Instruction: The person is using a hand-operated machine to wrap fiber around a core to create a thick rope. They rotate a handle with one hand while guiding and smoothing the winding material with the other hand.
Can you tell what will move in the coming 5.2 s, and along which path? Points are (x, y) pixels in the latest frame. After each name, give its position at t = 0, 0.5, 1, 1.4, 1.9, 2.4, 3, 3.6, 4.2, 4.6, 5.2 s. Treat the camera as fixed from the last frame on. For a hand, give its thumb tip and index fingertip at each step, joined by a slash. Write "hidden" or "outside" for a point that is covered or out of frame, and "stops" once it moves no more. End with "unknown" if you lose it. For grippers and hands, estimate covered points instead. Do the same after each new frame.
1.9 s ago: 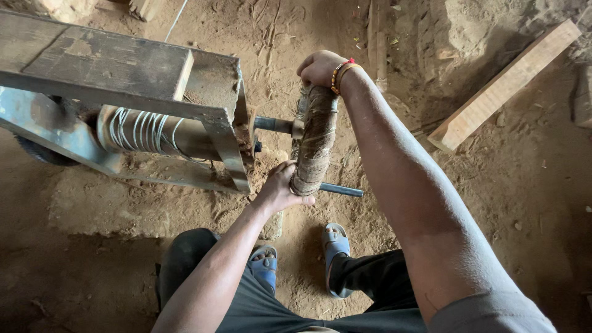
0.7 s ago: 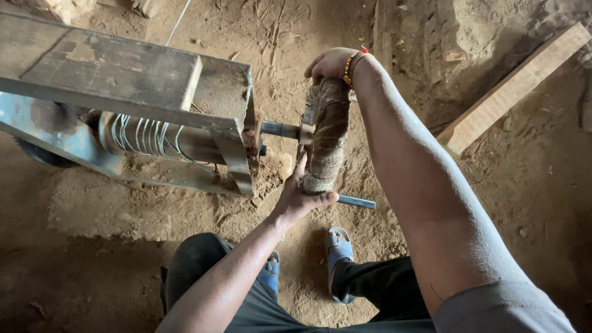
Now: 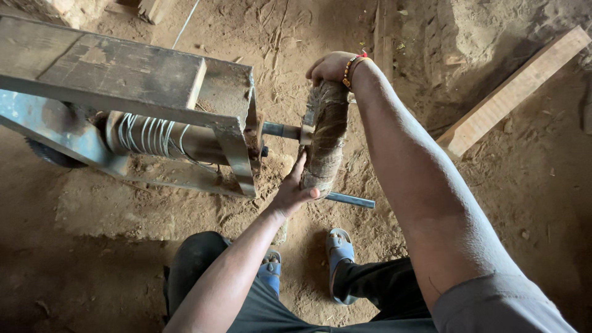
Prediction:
left hand: (315, 193)/(302, 153) (318, 191)/(305, 147) (323, 179)/(304, 150) (320, 166)/(304, 152) (327, 203)/(317, 166) (330, 200)/(324, 176) (332, 196)/(326, 172) (328, 188)/(326, 174) (331, 180)/(330, 170) (333, 168)/(328, 161) (329, 199)/(317, 171)
right hand: (315, 85)/(307, 79) (317, 107)/(329, 74) (317, 125)/(325, 84) (320, 102)/(322, 70) (331, 88)/(334, 76) (325, 80)/(330, 82) (322, 79)/(317, 68) (329, 68)/(345, 52) (320, 106)/(318, 83) (316, 94)/(314, 82) (318, 88)/(314, 80)

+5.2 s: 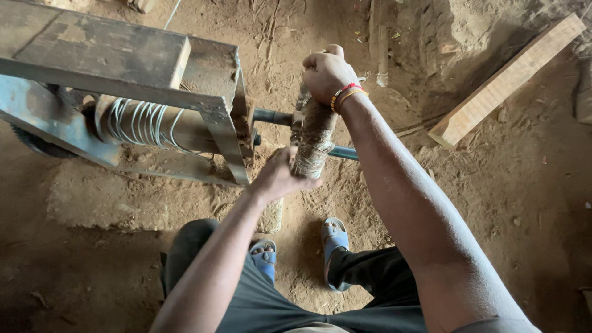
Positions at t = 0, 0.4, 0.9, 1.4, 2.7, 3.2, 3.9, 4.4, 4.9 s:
left hand: (321, 185)/(309, 158) (308, 193)/(291, 145) (311, 197)/(293, 150) (317, 197)/(302, 157) (310, 182)/(307, 146) (308, 157)/(304, 147) (301, 188)/(303, 154) (311, 181)/(306, 172) (315, 172)/(312, 166)
right hand: (309, 73)/(305, 66) (307, 76)/(302, 67) (312, 71)/(303, 69) (306, 63)/(308, 67) (343, 116)/(358, 113) (334, 85)/(348, 83) (333, 74)/(348, 79) (342, 67)/(355, 74) (344, 60)/(357, 68)

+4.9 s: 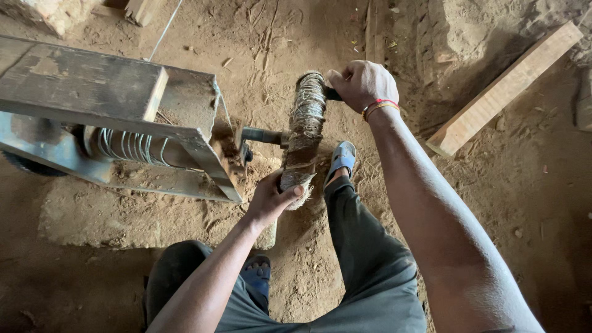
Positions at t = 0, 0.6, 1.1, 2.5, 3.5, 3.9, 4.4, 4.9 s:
fiber-wrapped handwheel with crank handle: (304, 137) (303, 136) (305, 135) (309, 133) (313, 129) (314, 122) (308, 132) (306, 136)
left hand: (300, 191)/(300, 182) (302, 213)/(274, 170) (307, 214)/(298, 172) (317, 201)/(304, 171) (325, 174)/(285, 130) (325, 156)/(288, 115) (328, 142)/(328, 99) (317, 129)/(323, 85)
right hand: (330, 75)/(345, 82) (330, 72)/(344, 80) (333, 68)/(346, 78) (334, 65)/(346, 74) (338, 79)/(341, 86) (334, 87)/(336, 92) (325, 103)/(333, 96) (326, 118)/(331, 100)

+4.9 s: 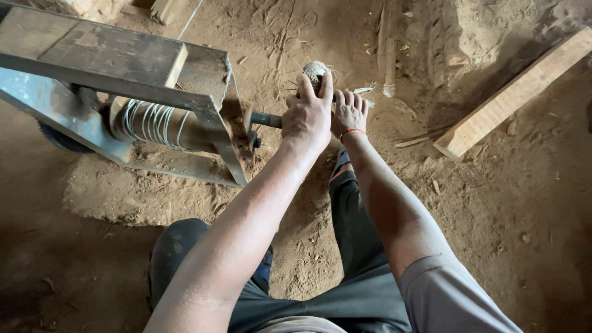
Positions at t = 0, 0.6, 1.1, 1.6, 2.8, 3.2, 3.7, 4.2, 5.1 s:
left hand: (319, 112)/(326, 71) (329, 104)/(327, 63) (329, 91)/(323, 60) (329, 82)/(322, 68) (327, 83)/(320, 62) (320, 127)/(315, 89) (316, 117)/(316, 71) (320, 77)/(307, 71) (319, 88)/(311, 75)
right hand: (331, 108)/(337, 92) (327, 115)/(335, 103) (323, 120)/(336, 112) (320, 126)/(330, 129) (319, 138)/(326, 142) (323, 141)/(324, 138) (314, 154)/(319, 154) (310, 160)/(320, 164) (308, 168)/(319, 173)

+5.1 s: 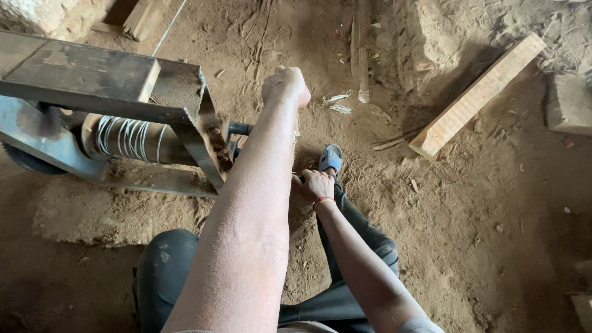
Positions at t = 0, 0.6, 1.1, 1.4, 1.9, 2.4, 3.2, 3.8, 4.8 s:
left hand: (296, 99)/(289, 87) (298, 90)/(299, 87) (300, 86)/(291, 82) (298, 130)/(293, 94) (298, 112)/(295, 85) (303, 106)/(297, 87) (306, 96)/(299, 87) (308, 86)/(300, 86) (279, 202)/(270, 165)
right hand: (292, 177)/(304, 181) (294, 181)/(305, 188) (293, 181)/(305, 186) (294, 183)/(304, 185) (294, 185)/(306, 189) (295, 194)/(309, 191) (296, 198)/(311, 192) (294, 163)/(317, 129) (272, 148)/(307, 104)

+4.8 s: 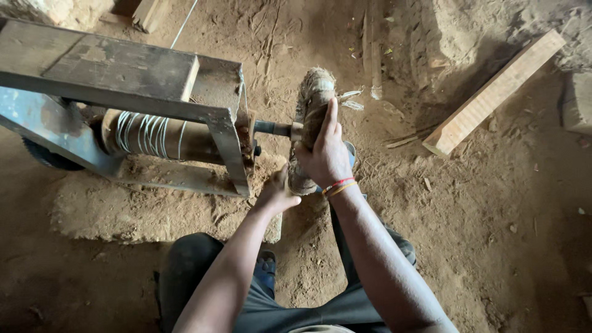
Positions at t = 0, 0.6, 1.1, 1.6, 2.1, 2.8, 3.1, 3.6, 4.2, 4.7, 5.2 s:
left hand: (298, 199)/(288, 160) (309, 198)/(301, 164) (311, 199)/(308, 170) (314, 198)/(309, 173) (319, 193)/(314, 169) (323, 180)/(314, 166) (322, 182)/(315, 163) (312, 182)/(314, 171) (314, 180)/(314, 167) (319, 163)/(319, 159) (318, 174)/(312, 154)
right hand: (301, 145)/(341, 100) (300, 138)/(342, 91) (303, 125)/(343, 79) (309, 113)/(343, 69) (308, 99)/(332, 72) (306, 90)/(313, 91) (307, 89)/(311, 91) (306, 88)/(313, 91) (297, 110)/(315, 70) (309, 86)/(304, 79) (309, 85)/(306, 79)

